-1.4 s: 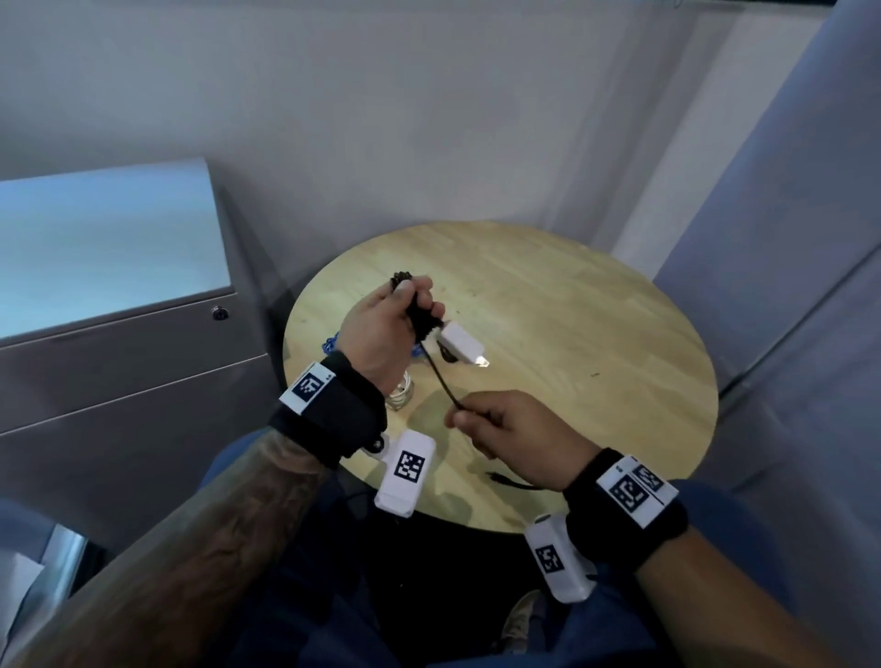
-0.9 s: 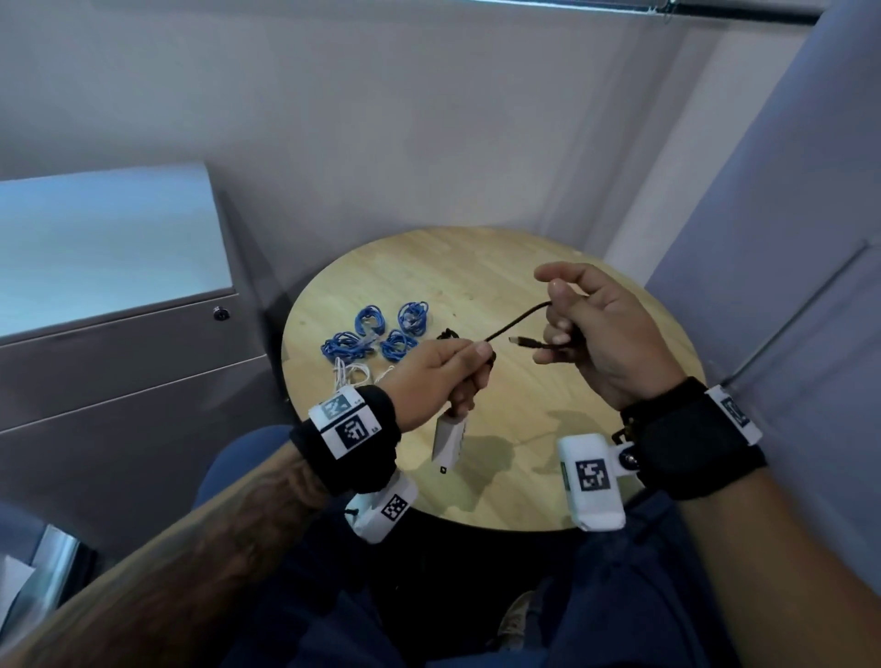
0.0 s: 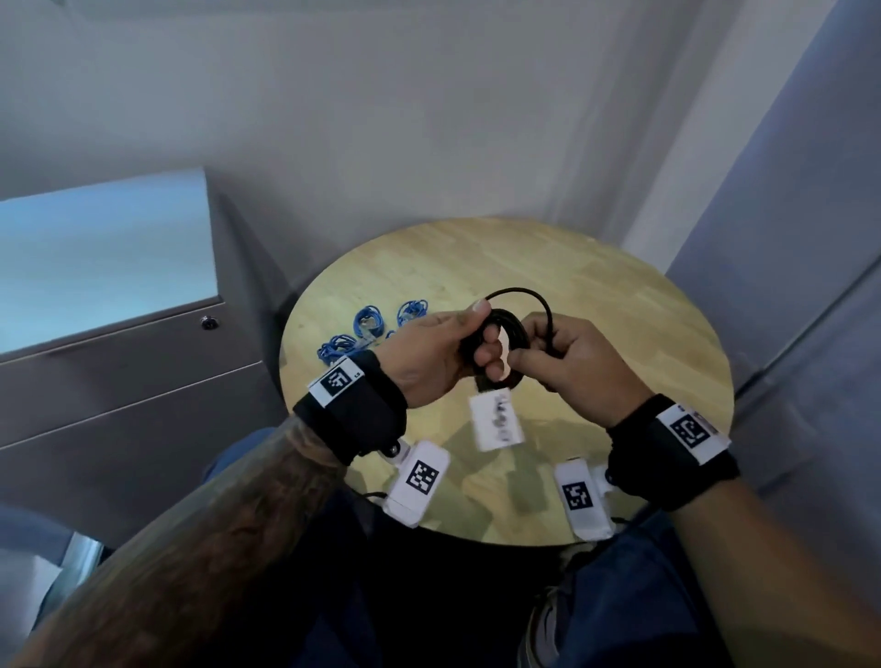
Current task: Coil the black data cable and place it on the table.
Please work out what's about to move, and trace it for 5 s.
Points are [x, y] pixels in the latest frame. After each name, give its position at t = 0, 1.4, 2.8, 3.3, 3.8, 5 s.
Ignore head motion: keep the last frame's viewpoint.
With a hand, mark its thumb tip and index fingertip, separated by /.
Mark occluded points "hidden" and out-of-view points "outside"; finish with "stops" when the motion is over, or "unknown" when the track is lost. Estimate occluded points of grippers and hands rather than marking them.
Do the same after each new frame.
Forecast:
black cable with white charger plug: [498, 351] [473, 395] [491, 404] [482, 399] [493, 408] [478, 388]
left hand: [472, 301]/[482, 336] [466, 362]/[478, 367] [500, 388]/[500, 381] [482, 370]/[487, 375] [490, 388]/[497, 395] [466, 366]/[485, 362]
right hand: [505, 356]/[522, 358] [476, 371]/[483, 350] [494, 354]/[500, 361] [494, 358]/[486, 373] [560, 306]/[568, 337] [480, 360]/[475, 352]

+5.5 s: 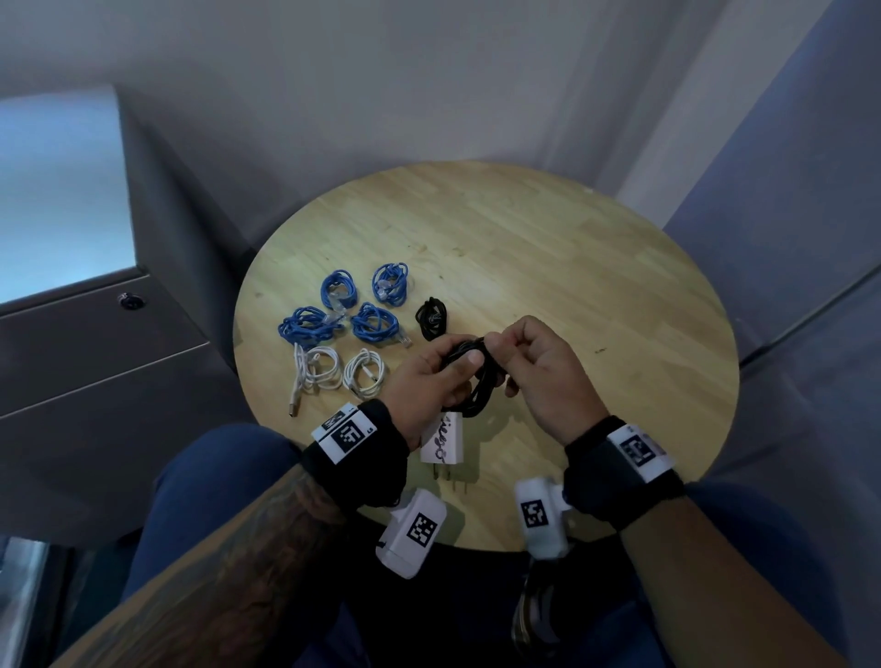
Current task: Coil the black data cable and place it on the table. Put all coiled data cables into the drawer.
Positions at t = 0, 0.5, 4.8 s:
black cable with white charger plug: [472, 377] [462, 378] [414, 359]
right hand: [485, 337]/[495, 355] [482, 340]/[495, 376] unknown

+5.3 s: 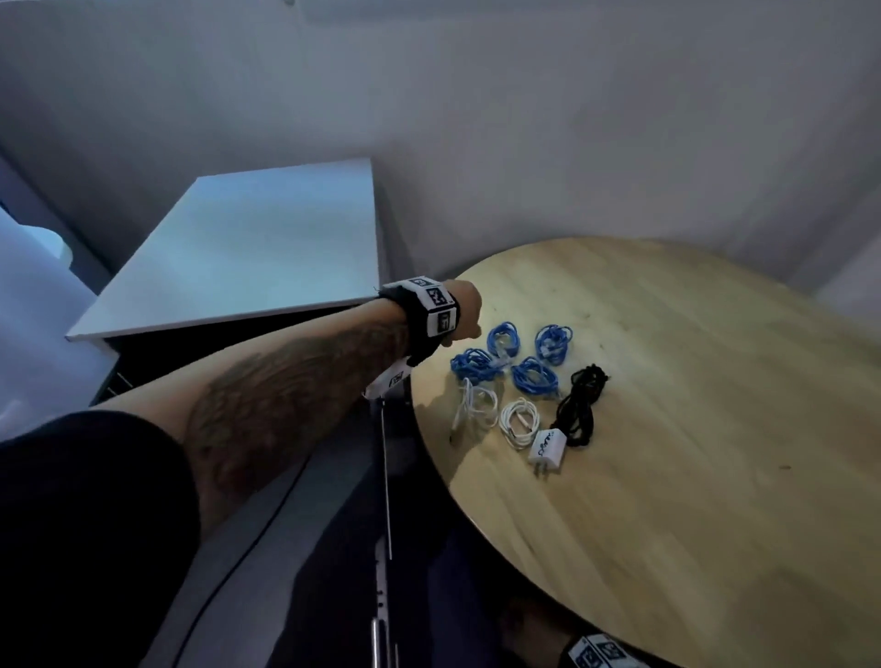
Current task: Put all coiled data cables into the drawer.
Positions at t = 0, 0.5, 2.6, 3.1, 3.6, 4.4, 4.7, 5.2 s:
large blue coiled cable: [475, 365] [468, 329] [338, 380] stops
small blue coiled cable: [504, 340] [504, 340] [275, 399] hidden hidden hidden [279, 395] [279, 395]
white coiled cable with protruding plug: [476, 405] [476, 405] [476, 405] [476, 405] [465, 350] [333, 425] stops
round white coiled cable: [519, 423] [519, 423] [519, 423] [519, 423] [519, 423] [519, 423] [519, 423] [286, 385]
left hand: [463, 337]/[453, 335] [446, 312]/[453, 307] [274, 374]/[279, 374] unknown

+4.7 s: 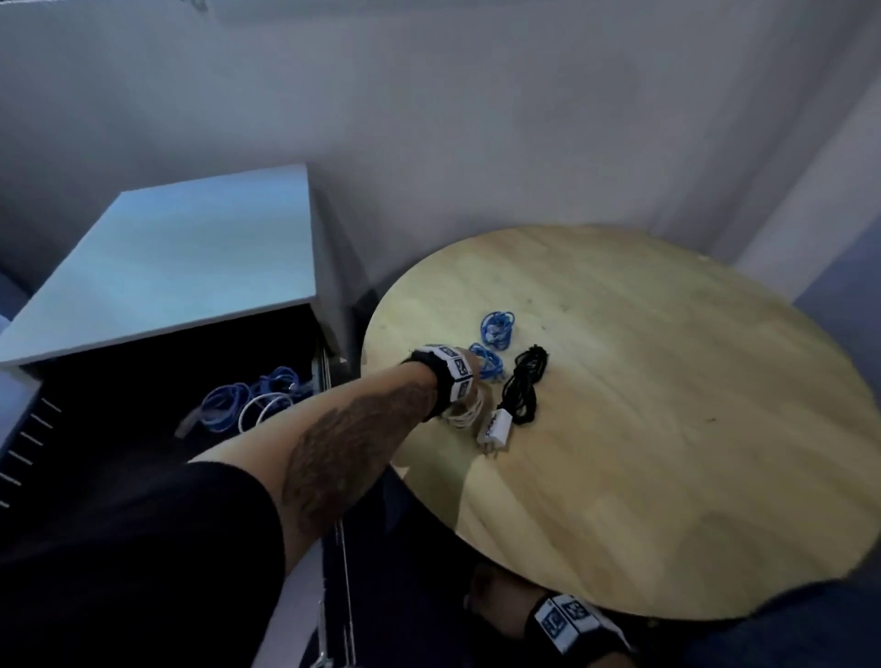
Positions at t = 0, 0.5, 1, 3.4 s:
blue coiled cable: [487, 362] [487, 362] [487, 362] [279, 344]
round white coiled cable: [468, 409] [222, 393] [212, 445] [212, 445]
left hand: [422, 406]/[429, 368] [237, 362]/[230, 357] [418, 333]/[395, 333] [257, 314]/[292, 319]

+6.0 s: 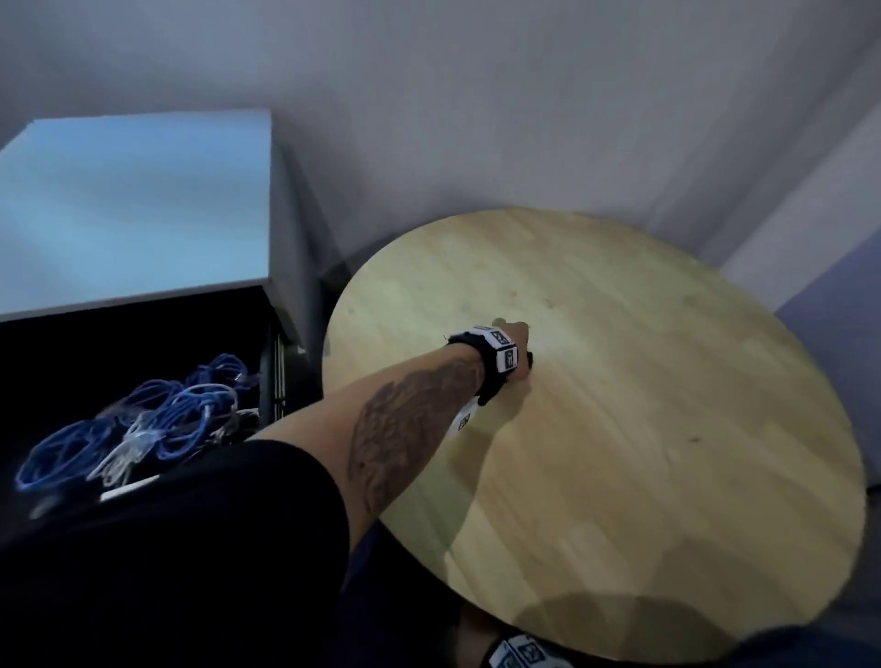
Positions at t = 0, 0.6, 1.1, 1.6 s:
grey cabinet drawer: [117, 427] [117, 427] outside [43, 525]

